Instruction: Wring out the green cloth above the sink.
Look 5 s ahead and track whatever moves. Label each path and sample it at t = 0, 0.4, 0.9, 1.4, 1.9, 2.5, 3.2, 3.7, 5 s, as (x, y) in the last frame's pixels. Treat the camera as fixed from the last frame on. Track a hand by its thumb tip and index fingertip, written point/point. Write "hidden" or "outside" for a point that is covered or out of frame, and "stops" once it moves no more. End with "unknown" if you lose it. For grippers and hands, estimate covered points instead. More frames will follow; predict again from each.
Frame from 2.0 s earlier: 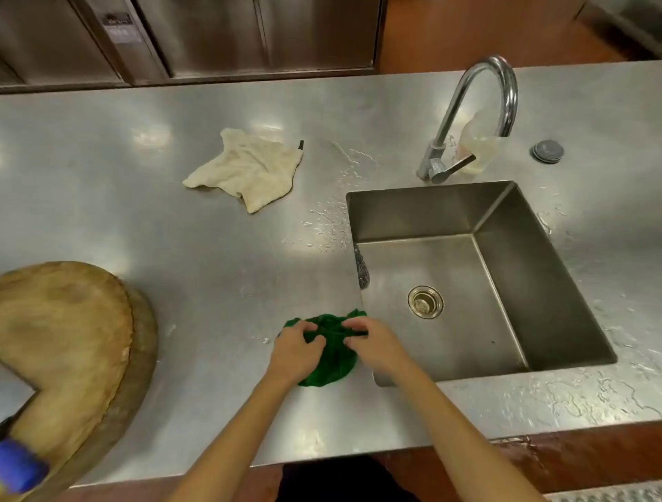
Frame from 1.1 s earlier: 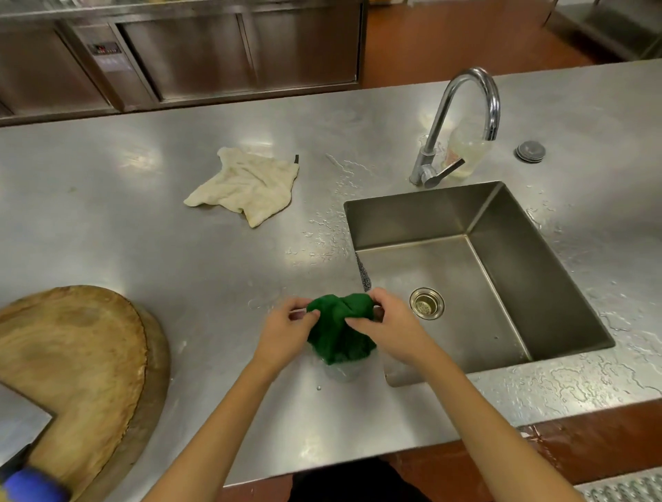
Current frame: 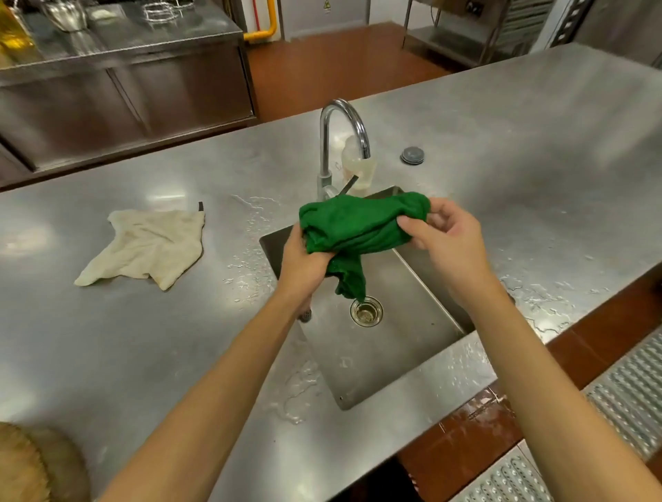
green cloth: (357, 230) (386, 231) (410, 216) (412, 226) (406, 221) (398, 221) (407, 203) (394, 222) (413, 197)
left hand: (340, 246)/(325, 221) (380, 228)/(370, 194) (405, 199)/(423, 190) (385, 207)/(393, 221) (391, 201)/(406, 212) (395, 204)/(391, 209) (399, 190)/(399, 191) (405, 194)/(360, 178) (420, 185)/(412, 177)
right hand: (401, 220)/(409, 205) (412, 215)/(418, 195) (397, 199)/(403, 181) (403, 208)/(406, 201) (406, 192)/(403, 201) (409, 238)/(407, 190) (406, 239)/(408, 235) (392, 246)/(397, 218) (405, 233)/(407, 227)

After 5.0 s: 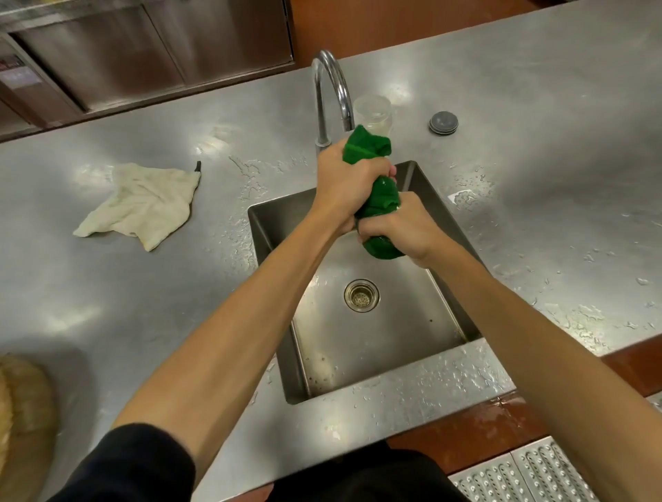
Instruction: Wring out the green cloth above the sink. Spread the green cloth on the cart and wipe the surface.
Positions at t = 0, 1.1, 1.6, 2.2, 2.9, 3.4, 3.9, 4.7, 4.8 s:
green cloth: (376, 193) (376, 207) (372, 203) (375, 200) (369, 213) (367, 284) (479, 401) outside outside
left hand: (390, 177)/(379, 166) (383, 194)/(387, 177) (376, 186)/(381, 171) (385, 184)/(389, 167) (349, 210)/(341, 172) (389, 231)/(381, 224) (550, 323)/(490, 334) outside outside
right hand: (358, 238)/(365, 229) (358, 242)/(374, 243) (365, 259)/(378, 246) (370, 254)/(357, 238) (375, 227)/(388, 202) (397, 293)/(406, 279) (456, 437)/(491, 362) outside outside

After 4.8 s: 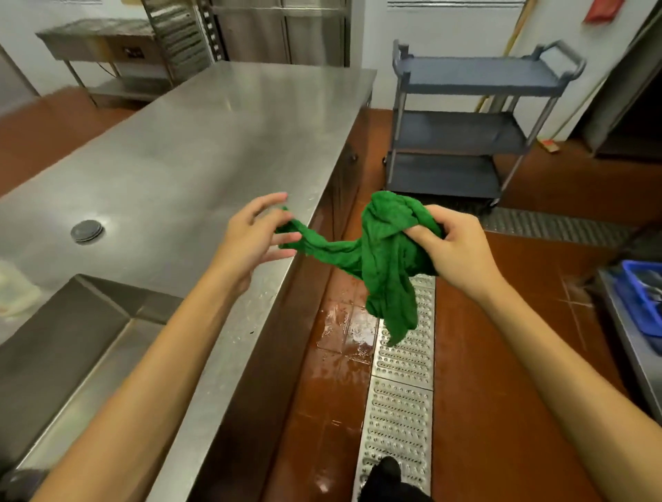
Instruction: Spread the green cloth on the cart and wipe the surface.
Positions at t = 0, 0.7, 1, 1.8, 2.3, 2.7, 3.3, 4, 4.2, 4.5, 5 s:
green cloth: (383, 254) (482, 229) (470, 209) (455, 139) (470, 98) (486, 79) (475, 55) (500, 31) (499, 31) (492, 21) (465, 19)
left hand: (286, 213)/(289, 196) (482, 197)/(464, 190) (456, 180)/(456, 187) (447, 105)/(438, 115) (461, 63)/(450, 73) (468, 71)/(453, 64) (459, 42)/(454, 44) (484, 17)/(482, 16) (483, 17)/(480, 20) (474, 10)/(473, 14) outside/(443, 4)
right hand: (408, 226)/(399, 223) (483, 221)/(492, 194) (489, 188)/(491, 163) (472, 139)/(476, 124) (494, 85)/(507, 94) (513, 63)/(524, 76) (506, 38)/(506, 46) (531, 11)/(532, 20) (529, 12)/(530, 19) (519, 3)/(523, 15) outside/(490, 5)

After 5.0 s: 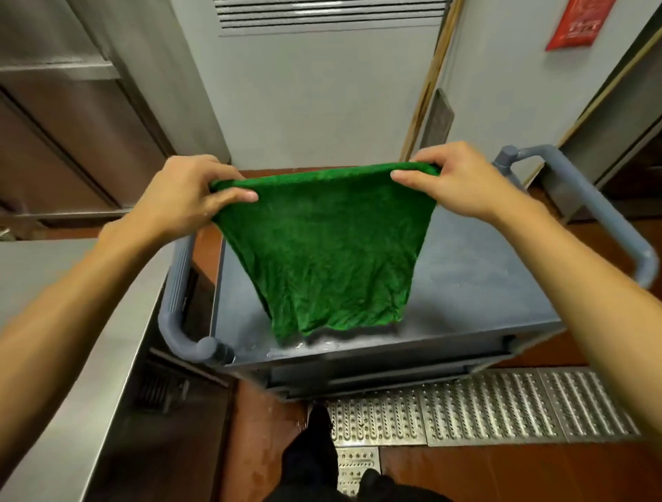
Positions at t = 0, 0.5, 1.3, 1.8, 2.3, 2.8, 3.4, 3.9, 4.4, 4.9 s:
green cloth: (329, 248) (267, 111) (289, 235) (289, 244) (291, 270) (294, 297) (294, 321) (293, 314) (294, 306) (296, 304)
left hand: (254, 193)/(246, 187) (206, 95)/(200, 90) (252, 288)/(254, 278) (251, 293)/(255, 285) (251, 325)/(257, 317) (248, 354)/(254, 347) (254, 377)/(241, 383) (242, 324)/(241, 319) (268, 338)/(261, 330) (258, 345)/(261, 341)
right hand: (392, 171)/(407, 187) (325, 72)/(339, 88) (331, 270)/(325, 264) (336, 280)/(328, 274) (345, 307)/(336, 301) (349, 332)/(344, 325) (354, 344)/(357, 346) (344, 300)/(346, 299) (334, 324)/(335, 312) (341, 324)/(336, 319)

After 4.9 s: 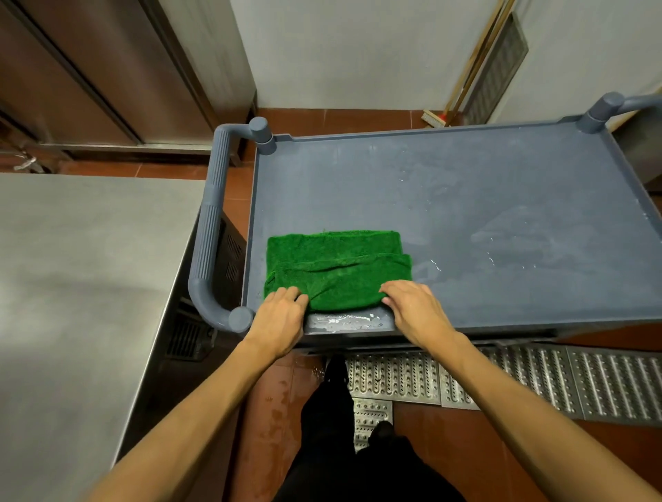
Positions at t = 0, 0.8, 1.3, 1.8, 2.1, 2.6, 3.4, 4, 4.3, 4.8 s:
green cloth: (337, 270) (337, 315) (339, 348) (341, 356) (342, 328) (322, 213) (407, 184) (408, 193) (409, 207) (416, 247)
left hand: (295, 310)/(298, 306) (297, 343)/(289, 346) (301, 387)/(293, 393) (299, 380)/(289, 389) (286, 324)/(279, 328) (273, 187)/(267, 191) (380, 191)/(370, 193) (379, 219)/(373, 223) (382, 238)/(375, 241) (387, 283)/(381, 283)
right hand: (386, 297)/(380, 289) (384, 327)/(385, 328) (383, 359)/(371, 350) (387, 355)/(397, 369) (390, 302)/(392, 307) (378, 164)/(376, 168) (455, 193)/(451, 191) (452, 209)/(442, 207) (455, 223)/(444, 224) (465, 265)/(453, 264)

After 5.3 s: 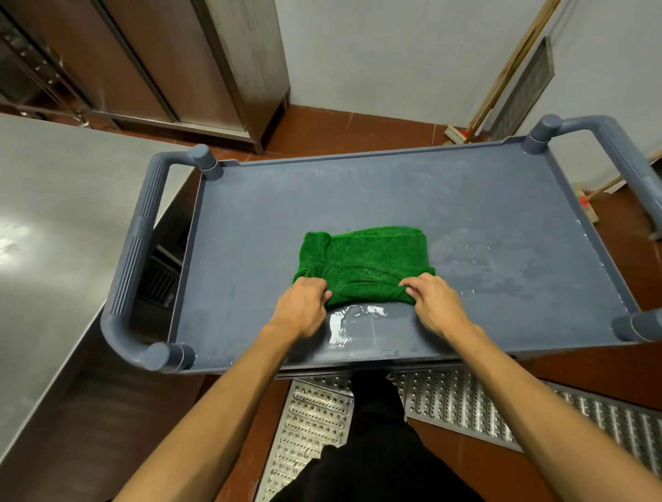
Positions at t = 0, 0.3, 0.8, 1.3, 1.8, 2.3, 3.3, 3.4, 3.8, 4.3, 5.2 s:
green cloth: (364, 266) (364, 283) (364, 308) (360, 319) (341, 325) (302, 330) (270, 334) (269, 333) (283, 325) (317, 310) (346, 281)
left hand: (324, 290)/(318, 302) (324, 310)/(317, 320) (324, 338)/(316, 344) (315, 351)/(306, 359) (284, 356)/(286, 354) (237, 366)/(242, 362) (213, 369)/(216, 360) (215, 367)/(217, 370) (230, 327)/(227, 336) (250, 283)/(245, 298) (319, 297)/(308, 289)
right hand: (411, 287)/(400, 284) (413, 304)/(401, 299) (414, 326)/(402, 321) (408, 337)/(394, 334) (377, 341)/(364, 336) (331, 344)/(321, 340) (301, 346)/(292, 340) (307, 345)/(298, 340) (341, 311)/(329, 307) (389, 270)/(374, 265) (385, 315)/(388, 299)

